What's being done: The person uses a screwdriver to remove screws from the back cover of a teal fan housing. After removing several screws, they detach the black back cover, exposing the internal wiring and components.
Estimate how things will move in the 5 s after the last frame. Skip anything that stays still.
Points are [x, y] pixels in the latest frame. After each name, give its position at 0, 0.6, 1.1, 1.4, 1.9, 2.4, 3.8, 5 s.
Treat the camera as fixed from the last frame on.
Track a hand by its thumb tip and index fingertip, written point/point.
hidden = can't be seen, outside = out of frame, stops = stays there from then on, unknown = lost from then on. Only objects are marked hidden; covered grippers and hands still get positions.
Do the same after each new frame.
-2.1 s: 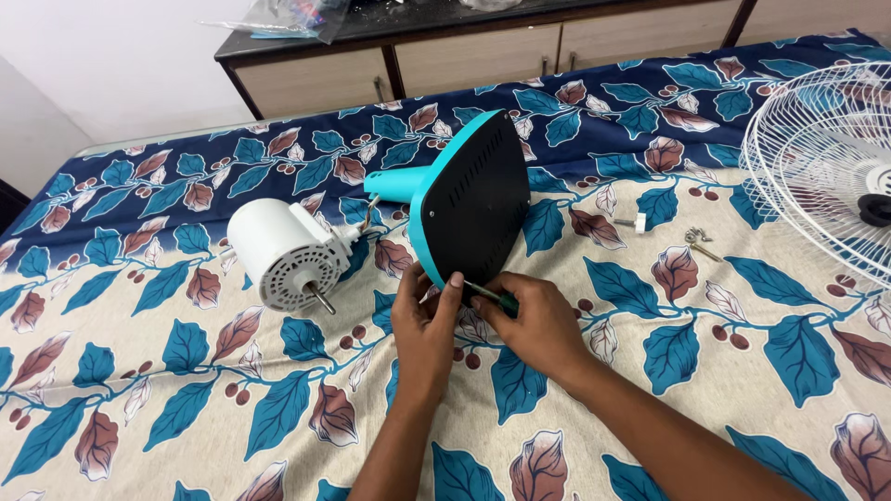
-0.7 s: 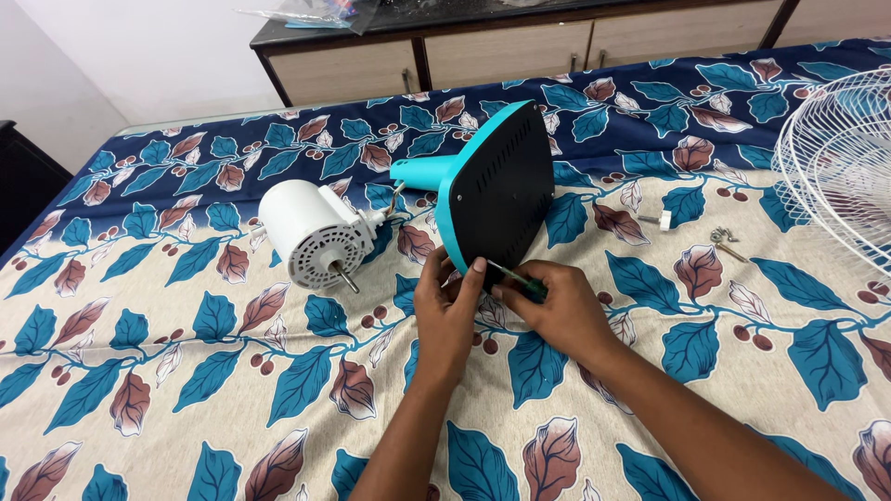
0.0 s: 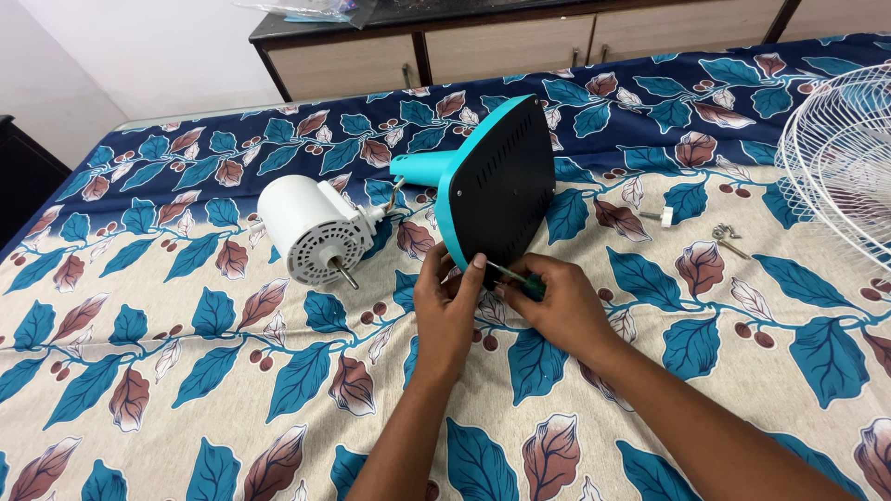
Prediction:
green-handled screwdriver: [517, 277] [517, 277] [520, 270] [626, 247] [767, 225] [755, 200] [496, 219] [499, 228]
small silver screw: [458, 192] [458, 192] [458, 192] [458, 192] [458, 192] [458, 192] [438, 214] [438, 219]
left hand: [480, 258]/[466, 242] [480, 258]/[467, 241] [480, 258]/[471, 242] [477, 251]/[467, 241] [477, 252]/[465, 239] [473, 225]/[409, 157] [439, 234]/[424, 192] [435, 235]/[421, 193]
right hand: [498, 290]/[501, 280] [496, 299]/[504, 277] [511, 286]/[511, 279] [603, 252]/[600, 244] [741, 230]/[754, 221] [765, 211]/[745, 196] [504, 229]/[498, 207] [505, 236]/[498, 220]

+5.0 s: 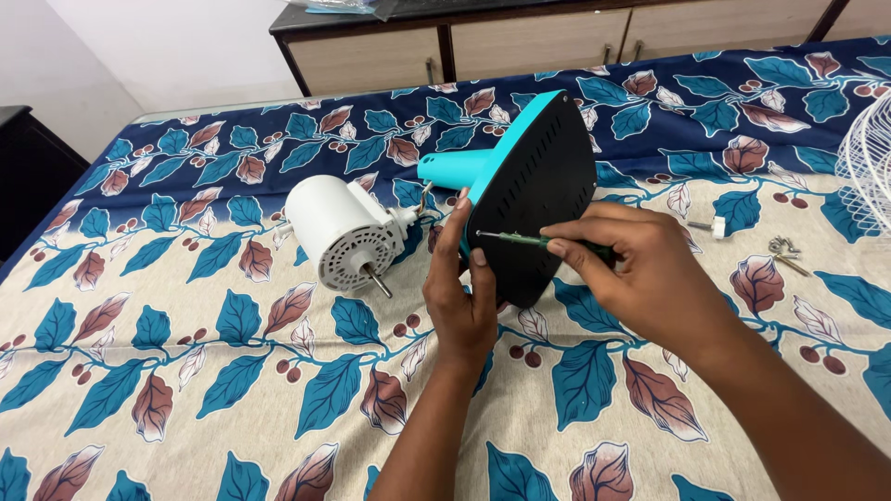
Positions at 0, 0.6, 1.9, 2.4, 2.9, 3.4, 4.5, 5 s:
left hand: [475, 249]/[461, 203] [478, 248]/[464, 203] [485, 242]/[465, 198] [487, 244]/[466, 197] [488, 242]/[475, 197] [492, 241]/[472, 196] [492, 244]/[474, 199] [495, 241]/[480, 197]
right hand: [555, 253]/[546, 235] [559, 251]/[550, 236] [565, 250]/[541, 233] [540, 256]/[539, 225] [559, 250]/[540, 226] [531, 256]/[519, 236] [541, 249]/[528, 240] [542, 246]/[529, 239]

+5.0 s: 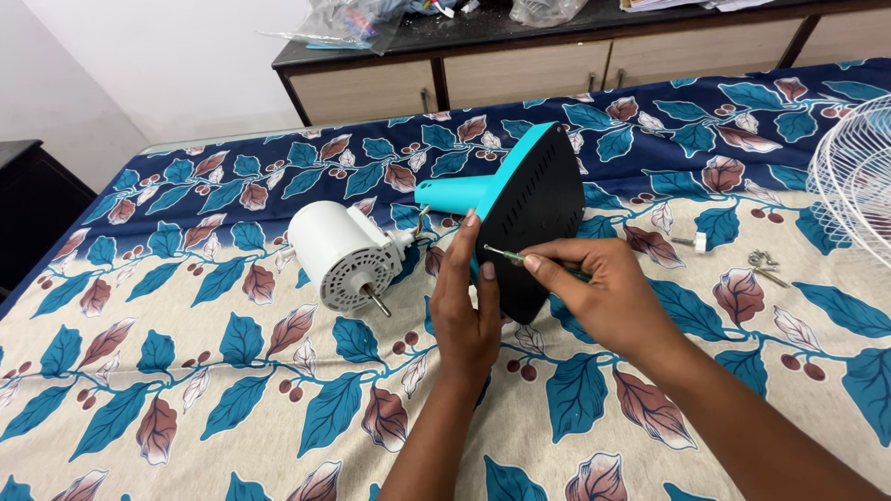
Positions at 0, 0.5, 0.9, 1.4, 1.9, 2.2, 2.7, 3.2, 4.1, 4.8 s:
green-handled screwdriver: [537, 263] [531, 259] [517, 257] [525, 261] [545, 262] [544, 261] [543, 263] [537, 262] [520, 251] [512, 247]
right hand: [532, 265]/[520, 259] [533, 274]/[522, 252] [543, 275]/[518, 245] [529, 271]/[522, 255] [536, 269]/[530, 263] [539, 268]/[532, 260] [536, 267]/[529, 257] [530, 272]/[527, 253] [543, 274]/[526, 233] [563, 262]/[517, 232]

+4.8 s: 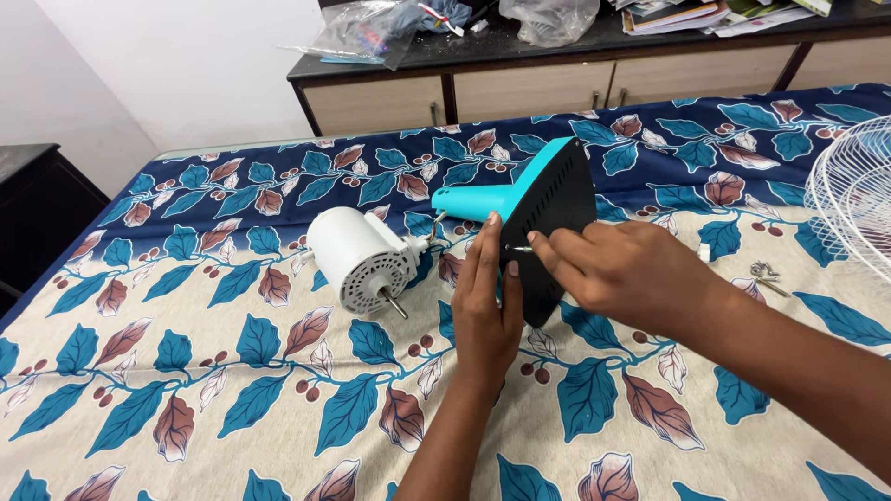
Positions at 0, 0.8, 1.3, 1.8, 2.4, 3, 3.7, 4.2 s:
green-handled screwdriver: [532, 250] [571, 264] [592, 261] [595, 262] [574, 263] [563, 268] [558, 248] [562, 245]
left hand: [509, 262]/[493, 215] [530, 270]/[479, 220] [540, 268]/[516, 240] [544, 270]/[522, 247] [548, 272]/[517, 248] [548, 274]/[525, 255] [544, 272]/[474, 218] [539, 272]/[483, 219]
right hand: [581, 265]/[538, 236] [562, 272]/[571, 263] [584, 268]/[582, 252] [589, 268]/[591, 245] [579, 276]/[574, 259] [566, 281]/[563, 262] [570, 259]/[563, 238] [572, 253]/[563, 239]

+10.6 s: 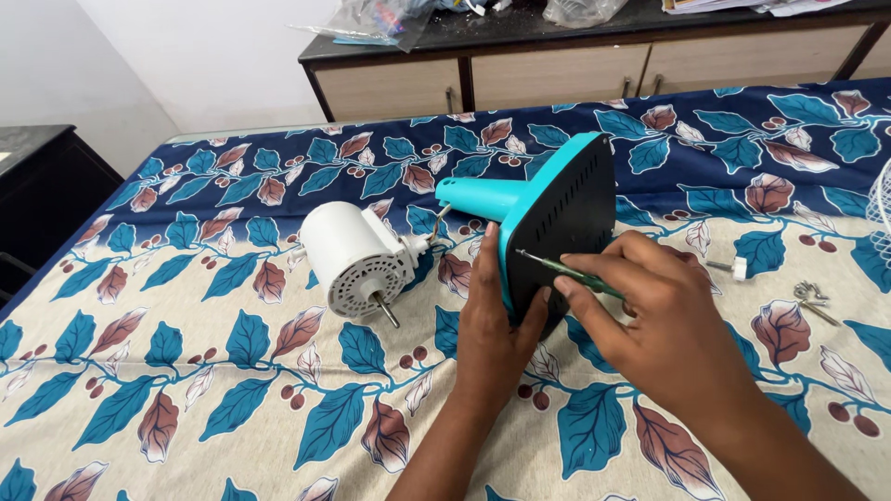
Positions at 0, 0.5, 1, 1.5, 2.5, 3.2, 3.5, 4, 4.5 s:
right hand: [570, 289]/[567, 263] [570, 286]/[568, 264] [565, 292]/[567, 264] [572, 294]/[566, 270] [577, 283]/[571, 268] [578, 277]/[570, 258] [580, 282]/[569, 254] [580, 283]/[572, 261] [540, 286]/[546, 253]

